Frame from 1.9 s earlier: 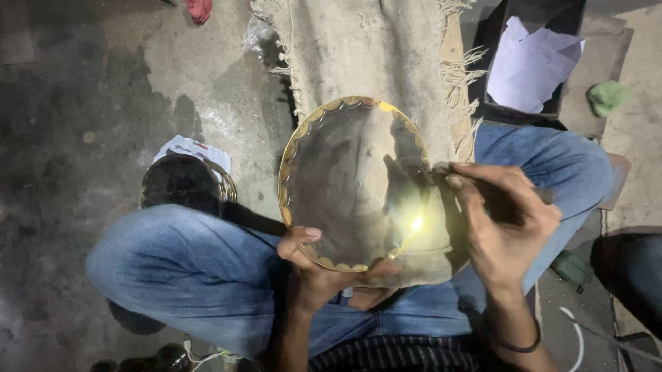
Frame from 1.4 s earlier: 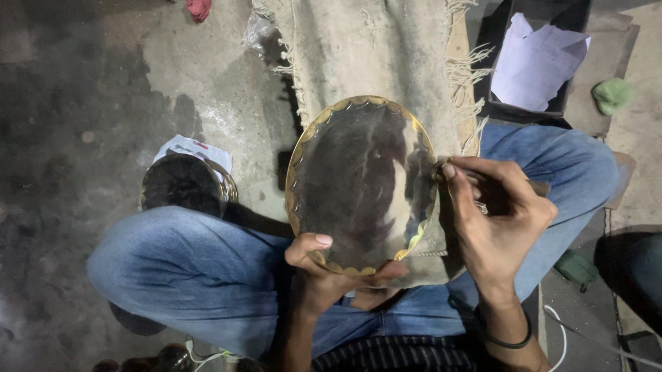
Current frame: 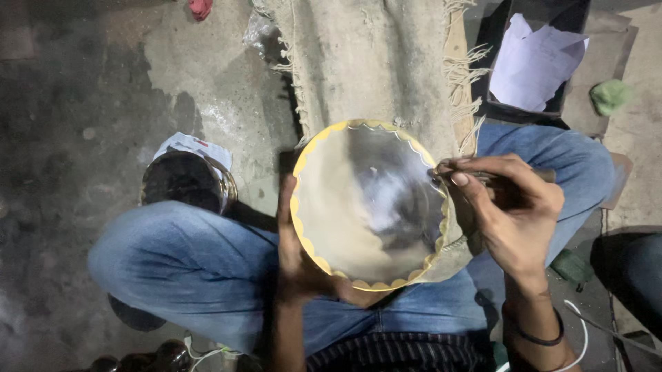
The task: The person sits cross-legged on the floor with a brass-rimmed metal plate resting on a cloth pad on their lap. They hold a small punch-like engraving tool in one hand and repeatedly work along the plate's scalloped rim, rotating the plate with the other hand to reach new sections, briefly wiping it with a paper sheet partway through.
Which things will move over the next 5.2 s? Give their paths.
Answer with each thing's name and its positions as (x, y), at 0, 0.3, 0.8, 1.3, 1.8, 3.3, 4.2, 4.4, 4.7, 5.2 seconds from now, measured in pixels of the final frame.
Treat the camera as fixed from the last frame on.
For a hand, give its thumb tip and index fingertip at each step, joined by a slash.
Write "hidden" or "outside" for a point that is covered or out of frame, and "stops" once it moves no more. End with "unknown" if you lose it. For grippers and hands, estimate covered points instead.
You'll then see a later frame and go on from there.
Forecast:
small metal engraving tool: (494, 175) (502, 164) (492, 159) (492, 157) (493, 153) (496, 165) (494, 177) (494, 177) (493, 179) (497, 170)
left hand: (330, 270)/(294, 181) (385, 296)/(304, 203) (390, 302)/(313, 212) (386, 301)/(321, 221) (392, 303)/(330, 229) (400, 296)/(328, 227) (401, 281)/(368, 247) (402, 285)/(368, 252) (403, 286)/(329, 236) (401, 281)/(382, 258)
right hand: (459, 173)/(463, 162) (469, 166)/(477, 150) (450, 157)/(460, 144) (454, 149)/(459, 146) (456, 163)/(455, 152) (458, 178)/(459, 165) (462, 168)/(465, 161) (462, 167)/(466, 159) (460, 175)/(459, 165) (461, 184)/(462, 171)

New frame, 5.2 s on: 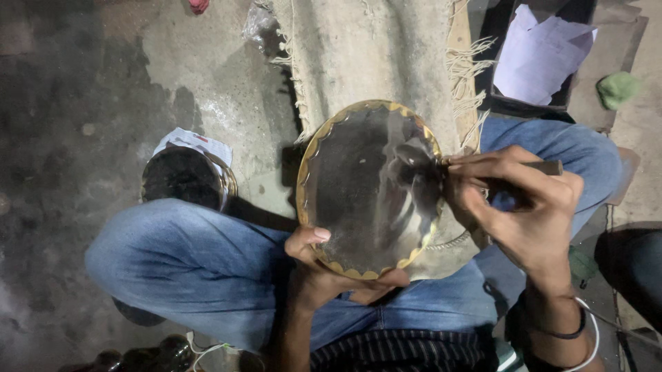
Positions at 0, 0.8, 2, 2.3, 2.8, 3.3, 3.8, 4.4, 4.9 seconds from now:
round metal plate with scalloped brass rim: (371, 189) (370, 186) (374, 206) (357, 191) (381, 213) (380, 212) (382, 211) (382, 213) (371, 203)
small metal engraving tool: (501, 166) (499, 182) (498, 166) (507, 162) (495, 159) (501, 167) (501, 168) (504, 163) (497, 166)
left hand: (402, 279)/(384, 256) (408, 272)/(359, 230) (332, 252)/(303, 194) (349, 271)/(302, 196) (374, 312)/(305, 213) (376, 321)/(314, 217) (380, 315)/(324, 220) (382, 313)/(321, 222) (391, 299)/(325, 224)
right hand: (464, 181)/(466, 168) (464, 173)/(469, 164) (466, 173)/(469, 157) (473, 162)/(474, 148) (460, 163)/(468, 153) (466, 165)/(477, 145) (464, 170)/(465, 164) (470, 180)/(467, 166) (460, 163)/(467, 155)

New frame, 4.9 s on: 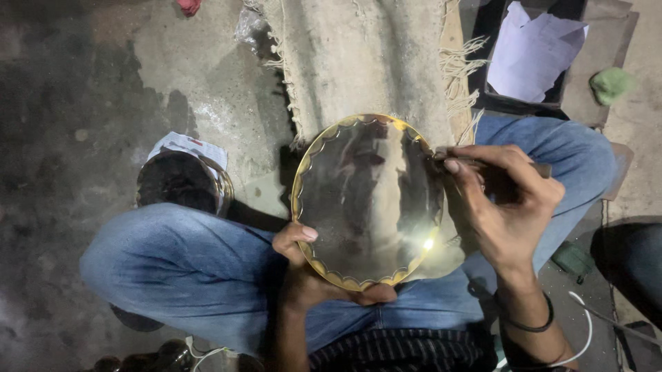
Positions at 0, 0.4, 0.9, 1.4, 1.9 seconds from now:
left hand: (389, 298)/(321, 225) (389, 298)/(312, 228) (392, 299)/(315, 229) (394, 290)/(319, 234) (393, 279)/(316, 233)
right hand: (454, 161)/(461, 153) (456, 160)/(457, 150) (457, 177)/(456, 162) (457, 166)/(461, 158) (450, 163)/(453, 158)

